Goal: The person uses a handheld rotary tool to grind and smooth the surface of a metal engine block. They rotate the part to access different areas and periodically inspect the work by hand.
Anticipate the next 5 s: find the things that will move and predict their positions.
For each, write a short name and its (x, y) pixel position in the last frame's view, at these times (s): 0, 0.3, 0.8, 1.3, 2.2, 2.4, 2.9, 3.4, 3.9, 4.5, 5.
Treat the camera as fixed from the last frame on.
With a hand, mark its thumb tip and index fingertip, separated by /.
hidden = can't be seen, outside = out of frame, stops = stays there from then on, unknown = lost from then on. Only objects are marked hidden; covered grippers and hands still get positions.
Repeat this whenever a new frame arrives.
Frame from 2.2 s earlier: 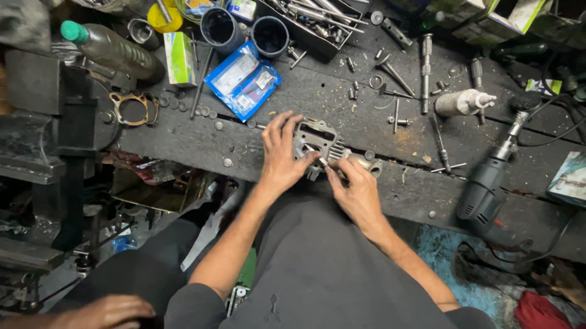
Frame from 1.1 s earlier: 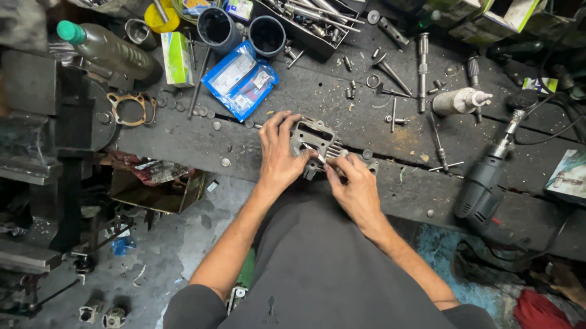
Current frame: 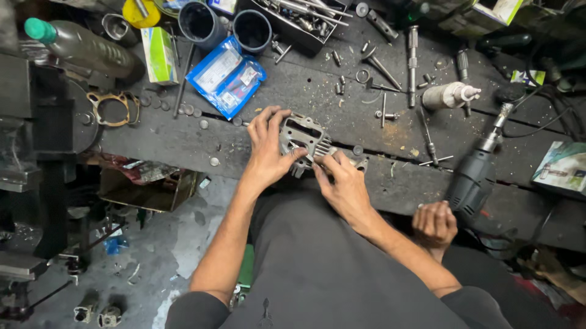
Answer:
finned metal engine cylinder head: (304, 142) (302, 139) (306, 140) (307, 139) (299, 138) (296, 142) (289, 151) (297, 132) (291, 124) (294, 117) (293, 117)
thin metal hand scraper: (309, 157) (306, 153) (309, 153) (310, 155) (308, 150) (322, 163) (329, 154) (347, 144) (296, 138) (298, 119) (300, 119)
left hand: (310, 153)/(288, 115) (311, 151)/(286, 111) (311, 148)/(290, 110) (306, 153)/(291, 109) (301, 159)/(283, 105) (298, 147)/(284, 107) (272, 107)/(270, 101) (286, 158)/(267, 141) (291, 158)/(268, 134) (287, 151)/(258, 128) (286, 150)/(256, 123)
right hand: (316, 169)/(318, 160) (315, 167)/(317, 159) (317, 163)/(319, 156) (315, 168)/(318, 160) (319, 162)/(318, 150) (339, 165)/(335, 151) (343, 159)/(344, 145) (353, 155)/(351, 151) (303, 146)/(303, 136) (299, 133)/(301, 124) (297, 130)/(300, 118)

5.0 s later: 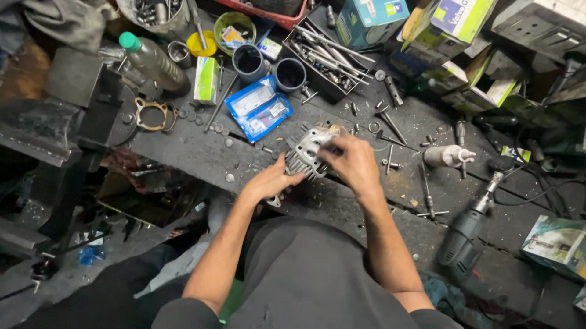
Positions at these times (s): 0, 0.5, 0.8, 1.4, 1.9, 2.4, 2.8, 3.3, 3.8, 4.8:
finned metal engine cylinder head: (312, 151) (315, 151) (314, 148) (318, 151) (319, 148) (334, 149) stops
thin metal hand scraper: (324, 148) (328, 147) (327, 135) (345, 151) (346, 160) (360, 169) (366, 161) (364, 158) (364, 160) (357, 167)
left hand: (302, 178)/(278, 152) (302, 177)/(279, 151) (299, 174)/(279, 150) (303, 176)/(282, 152) (301, 172)/(295, 154) (334, 177)/(311, 130) (330, 172)/(315, 128) stops
right hand: (320, 157)/(324, 148) (326, 148)/(329, 140) (321, 148)/(325, 139) (346, 155)/(349, 145) (354, 167)/(358, 159) (373, 168)/(376, 158) (367, 170)/(371, 163) (367, 168)/(371, 161) (365, 170)/(371, 165) (370, 162)/(376, 157)

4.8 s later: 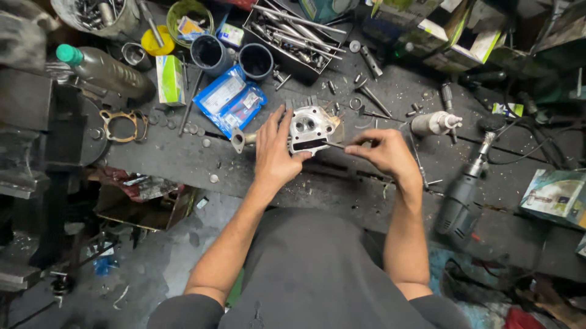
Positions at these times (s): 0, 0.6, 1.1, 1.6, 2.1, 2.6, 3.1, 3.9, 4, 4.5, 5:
finned metal engine cylinder head: (308, 129) (311, 128) (312, 128) (310, 130) (310, 128) (311, 127) (309, 127) (311, 126) (308, 130) (306, 126) (298, 136)
thin metal hand scraper: (337, 145) (344, 127) (336, 146) (333, 152) (329, 155) (329, 156) (335, 129) (358, 144) (362, 144) (392, 144) (385, 156)
left hand: (308, 155)/(288, 108) (310, 155)/(285, 106) (323, 159)/(284, 114) (321, 158)/(279, 116) (320, 158)/(281, 116) (320, 158)/(281, 115) (320, 158)/(281, 116) (316, 156)/(282, 114) (311, 160)/(278, 112) (274, 153)/(276, 120) (284, 158)/(285, 130)
right hand: (349, 139)/(355, 132) (351, 140)/(358, 133) (342, 150)/(347, 143) (345, 147)/(351, 141) (343, 150)/(351, 145) (343, 149)/(352, 143) (336, 138)/(341, 132) (352, 146)/(358, 138) (367, 149)/(374, 137) (393, 166)/(400, 147) (386, 176)/(388, 162)

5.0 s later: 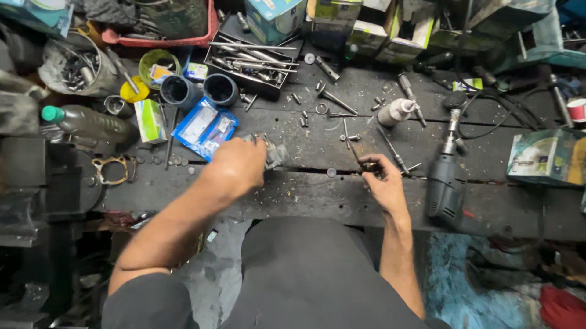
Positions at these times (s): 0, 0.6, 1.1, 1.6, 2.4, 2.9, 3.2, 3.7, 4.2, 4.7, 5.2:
finned metal engine cylinder head: (267, 154) (268, 179) (261, 192) (262, 194) (275, 182) (293, 173) (286, 164) (290, 143) (281, 148) (280, 150) (287, 156)
thin metal hand scraper: (357, 158) (350, 155) (319, 108) (368, 46) hidden hidden hidden hidden hidden hidden hidden
gray corded electric drill: (445, 183) (445, 183) (445, 183) (445, 183) (445, 183) (445, 183) (445, 183) (450, 184) (491, 237) (376, 220) (357, 242)
left hand: (258, 176)/(255, 151) (224, 169)/(231, 160) (225, 177)/(225, 158) (220, 177)/(208, 170) (290, 190)/(263, 162) (315, 157)/(299, 131) (297, 133)/(276, 116) (280, 106)/(243, 90) (288, 118)/(266, 95) (276, 114)/(266, 102) (279, 119)/(266, 102)
right hand: (363, 176)/(361, 163) (356, 166)/(354, 161) (317, 132)/(318, 118) (364, 55)/(371, 43) (409, 118)/(417, 105) (423, 222)/(436, 212) (425, 220)/(442, 209) (433, 222)/(477, 192) (475, 279)/(465, 252) (403, 269)/(391, 223) (377, 284)/(369, 229)

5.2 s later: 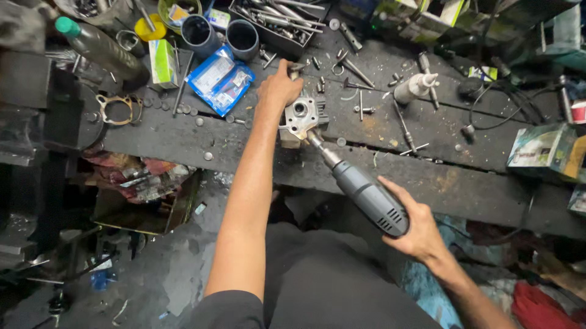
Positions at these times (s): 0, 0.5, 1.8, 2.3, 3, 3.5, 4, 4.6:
finned metal engine cylinder head: (302, 118) (305, 116) (307, 121) (303, 116) (303, 111) (301, 101) (300, 93) (299, 97)
gray corded electric drill: (367, 195) (371, 182) (372, 195) (394, 225) (371, 181) (361, 148) (363, 181) (356, 146)
left hand: (300, 79)/(289, 62) (300, 81)/(289, 63) (303, 79)/(284, 84) (302, 78)/(280, 80) (300, 69)/(282, 73) (300, 64)/(280, 67) stops
right hand: (383, 233)/(383, 178) (396, 218)/(384, 163) (388, 232)/(383, 174) (393, 265)/(407, 211) (405, 217)/(378, 159) (422, 171)/(361, 124) (393, 217)/(366, 158) (399, 161)/(352, 121)

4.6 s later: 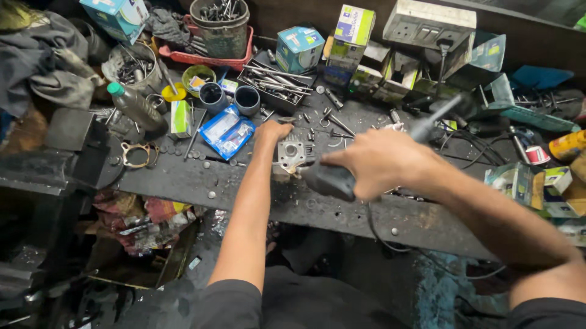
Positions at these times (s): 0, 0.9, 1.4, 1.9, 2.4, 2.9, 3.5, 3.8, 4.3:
finned metal engine cylinder head: (291, 155) (292, 161) (296, 167) (296, 163) (293, 168) (295, 169) (293, 166) stops
gray corded electric drill: (330, 180) (353, 234) (345, 185) (372, 189) (354, 237) (371, 222) (363, 229) (357, 219) (340, 240)
right hand: (362, 187)/(325, 160) (359, 277)/(366, 223) (383, 196)/(344, 162) (402, 224)/(370, 170) (360, 281)/(365, 222) (392, 262)/(376, 213) (377, 269)/(366, 233) (373, 256)/(362, 215) (344, 279)/(355, 230)

